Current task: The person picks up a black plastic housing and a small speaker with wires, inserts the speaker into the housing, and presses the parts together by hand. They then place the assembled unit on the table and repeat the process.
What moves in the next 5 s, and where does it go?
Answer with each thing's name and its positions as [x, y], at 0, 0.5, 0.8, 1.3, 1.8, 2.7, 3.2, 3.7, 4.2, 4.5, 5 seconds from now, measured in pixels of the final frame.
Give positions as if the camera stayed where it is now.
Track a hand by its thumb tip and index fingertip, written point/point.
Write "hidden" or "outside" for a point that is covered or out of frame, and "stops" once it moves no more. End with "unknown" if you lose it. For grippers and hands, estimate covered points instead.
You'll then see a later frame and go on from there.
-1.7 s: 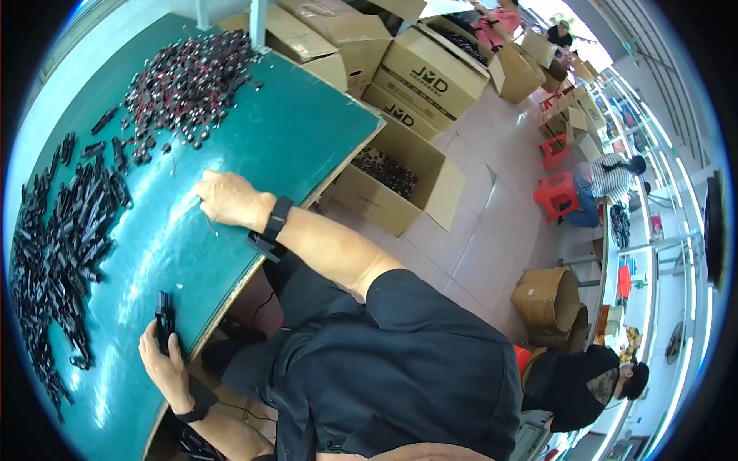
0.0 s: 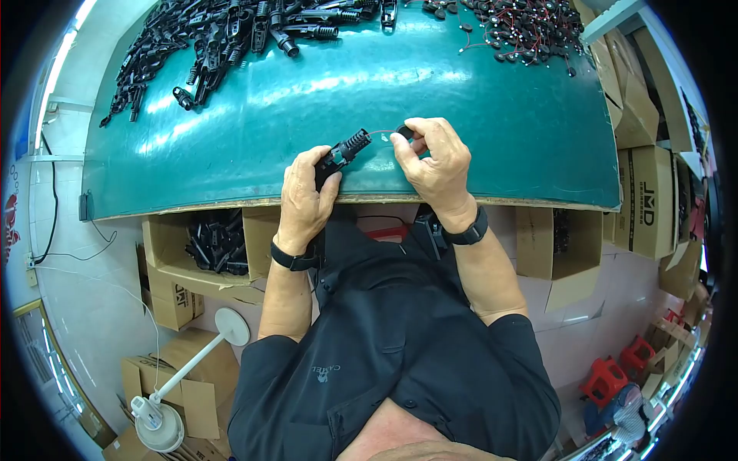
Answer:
black plastic housing: [341, 154] [340, 156] [340, 157] [340, 155] [343, 156] [352, 165] [354, 168] [354, 169] [353, 176] stops
small speaker with wires: [405, 133] [401, 136] [400, 138] [402, 139] [393, 144] [391, 152] [389, 158] [392, 158] [389, 165] stops
right hand: [396, 137]/[407, 124] [392, 141]/[401, 130] [393, 141]/[403, 131] [394, 142]/[404, 131] [388, 150]/[394, 136] [390, 152]/[391, 144] [389, 157]/[386, 150] [393, 166]/[383, 149] [390, 171]/[384, 158] stops

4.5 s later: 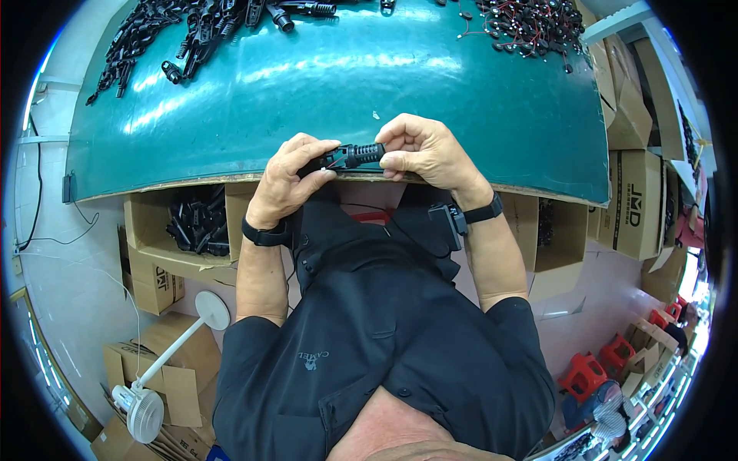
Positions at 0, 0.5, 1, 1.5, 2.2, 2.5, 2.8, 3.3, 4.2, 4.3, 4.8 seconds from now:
black plastic housing: [344, 157] [345, 156] [325, 149] [286, 124] hidden hidden hidden hidden hidden hidden hidden
black plastic housing: [279, 16] [279, 16] [279, 16] [279, 16] [279, 16] [279, 16] [279, 16] [303, 102] [305, 119] stops
small speaker with wires: hidden hidden hidden hidden hidden hidden hidden hidden [471, 108] [467, 105] [453, 115]
left hand: [330, 176]/[337, 143] [333, 177]/[340, 143] [313, 170]/[315, 136] [279, 134]/[284, 114] [191, 214]/[179, 197] [222, 125]/[209, 97] [274, 36]/[289, 16] [297, 124]/[309, 96] [301, 136]/[297, 114] [300, 136]/[297, 114] [297, 140]/[297, 109]
right hand: [381, 158]/[377, 143] [381, 153]/[378, 140] [378, 151]/[374, 136] [382, 158]/[379, 142] [380, 153]/[376, 139] [380, 154]/[376, 142] [389, 147]/[386, 138] [486, 53]/[493, 48] [461, 108]/[456, 96] [461, 108]/[459, 95] [436, 121]/[437, 111]

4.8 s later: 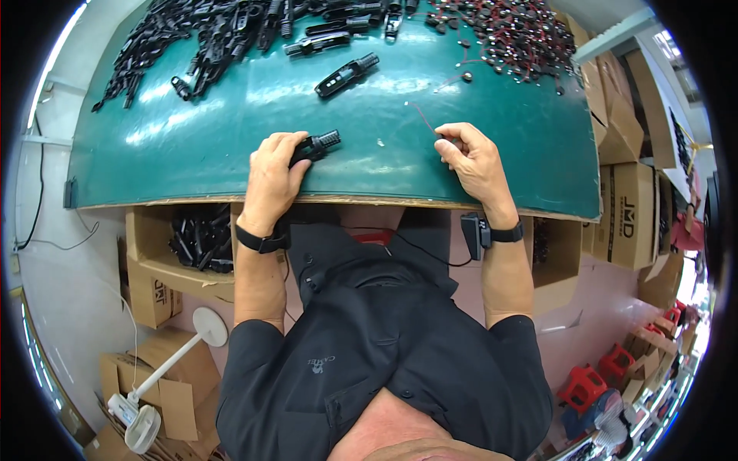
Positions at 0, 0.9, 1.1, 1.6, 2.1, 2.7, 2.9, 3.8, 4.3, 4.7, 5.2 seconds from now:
black plastic housing: [309, 148] [302, 168] [303, 170] [308, 172] [329, 175] [333, 181] [334, 182] [339, 185] [287, 161] [304, 145] [219, 186]
small speaker with wires: [450, 142] [362, 199] [356, 201] [351, 197] [363, 170] [370, 172] [370, 173] [372, 180] hidden hidden hidden
left hand: [302, 164]/[304, 134] [305, 179]/[294, 151] [304, 178]/[294, 152] [307, 181]/[300, 155] [323, 189]/[323, 159] [328, 198]/[333, 167] [327, 199]/[333, 168] [328, 205]/[335, 170] [274, 179]/[287, 148] [285, 150]/[292, 137] [211, 201]/[206, 183]
right hand: [434, 147]/[435, 137] [357, 208]/[358, 189] [349, 209]/[351, 191] [344, 204]/[346, 187] [358, 179]/[359, 167] [366, 181]/[364, 166] [368, 183]/[365, 169] [373, 185]/[366, 169] [369, 180]/[365, 159] [371, 183]/[368, 165] [373, 181]/[373, 165]

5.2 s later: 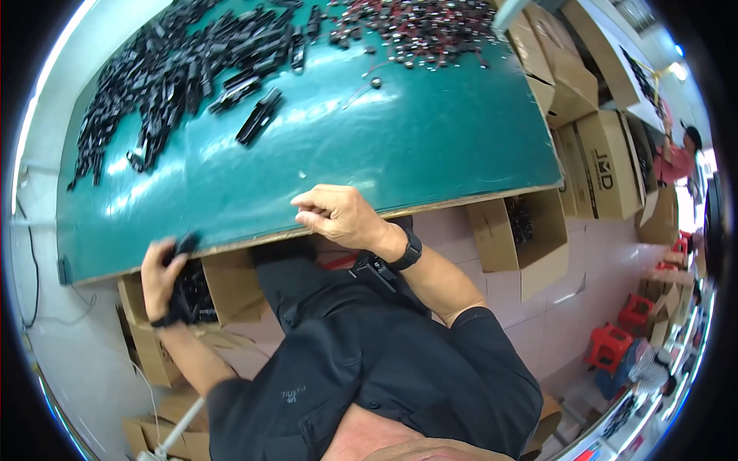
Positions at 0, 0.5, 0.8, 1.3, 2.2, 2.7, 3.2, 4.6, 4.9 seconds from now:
black plastic housing: [259, 116] [259, 116] [257, 121] [258, 131] [244, 215] [246, 223] [252, 222] [265, 217] [267, 215]
small speaker with wires: [376, 83] [361, 88] [370, 93] [359, 125] [320, 224] [296, 238] [295, 232] [302, 200] [303, 197]
left hand: [180, 262]/[173, 247] [209, 170]/[199, 141] [246, 138]/[240, 119] [255, 152]/[253, 123] [251, 225]/[238, 206] [249, 227]/[235, 212] [251, 229]/[239, 212] [264, 232]/[256, 209] [263, 232]/[258, 207]
right hand: [303, 213]/[299, 199] [364, 100]/[364, 83] [370, 101]/[370, 93] [351, 125]/[352, 120] [314, 226]/[312, 210] [296, 244]/[293, 230] [293, 237]/[292, 224] [306, 208]/[298, 192] [307, 204]/[298, 189]

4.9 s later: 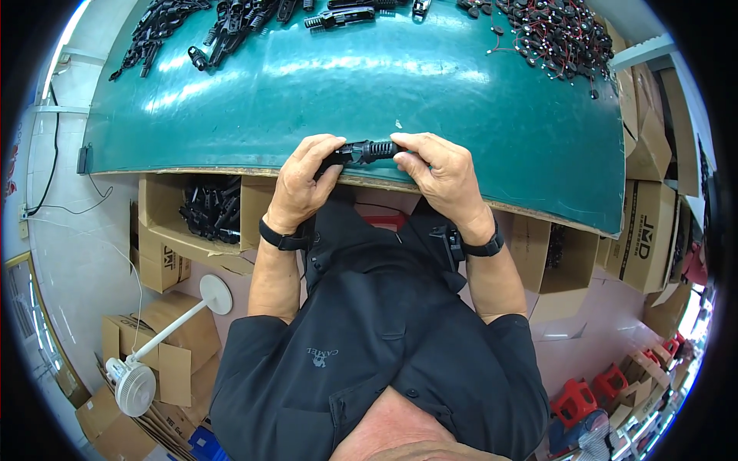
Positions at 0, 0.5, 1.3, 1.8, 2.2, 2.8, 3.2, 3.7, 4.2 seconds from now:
black plastic housing: [359, 152] [353, 157] [321, 122] hidden hidden hidden hidden hidden hidden
black plastic housing: [340, 17] [340, 17] [340, 17] [340, 17] [343, 37] [334, 115] [329, 128] [327, 121] [347, 138]
left hand: [335, 167]/[342, 139] [337, 173]/[341, 142] [310, 138]/[310, 114] [286, 73]/[286, 39] [324, 57]/[326, 34] [316, 136]/[326, 109] [316, 116]/[325, 98] [329, 134]/[327, 102] [347, 154]/[344, 123]
right hand: [399, 156]/[396, 137] [398, 158]/[395, 140] [394, 161]/[396, 138] [448, 87]/[451, 74] [487, 39]/[492, 29] [437, 107]/[437, 101] [438, 112]/[438, 100] [439, 112]/[441, 102] [449, 115]/[458, 104]

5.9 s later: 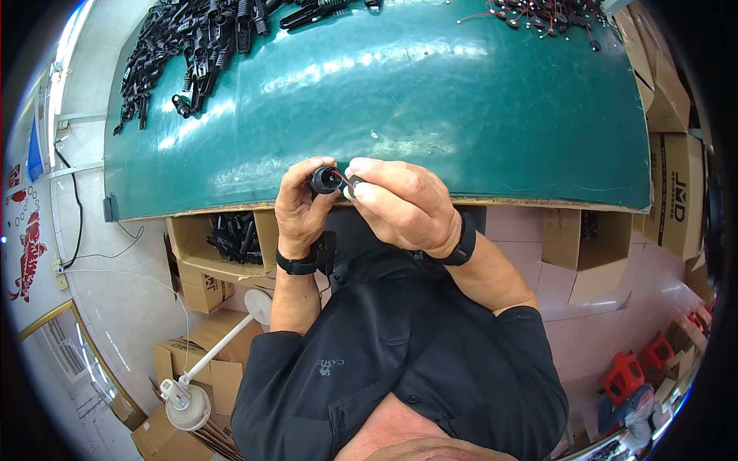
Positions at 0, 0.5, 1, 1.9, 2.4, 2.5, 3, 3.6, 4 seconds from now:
black plastic housing: [323, 180] [323, 181] [324, 180] [324, 180] [341, 173] [343, 174] [344, 188] [342, 195] [341, 188]
small speaker with wires: [355, 184] [354, 188] [364, 190] [360, 190] [374, 167] [378, 166] [379, 177] [377, 184] [372, 169]
right hand: [354, 188]/[361, 189] [353, 189]/[362, 191] [363, 189]/[372, 193] [361, 195]/[368, 196] [376, 174]/[378, 159] [380, 174]/[379, 153] [380, 187]/[376, 168] [378, 192]/[374, 175] [377, 179]/[371, 164]

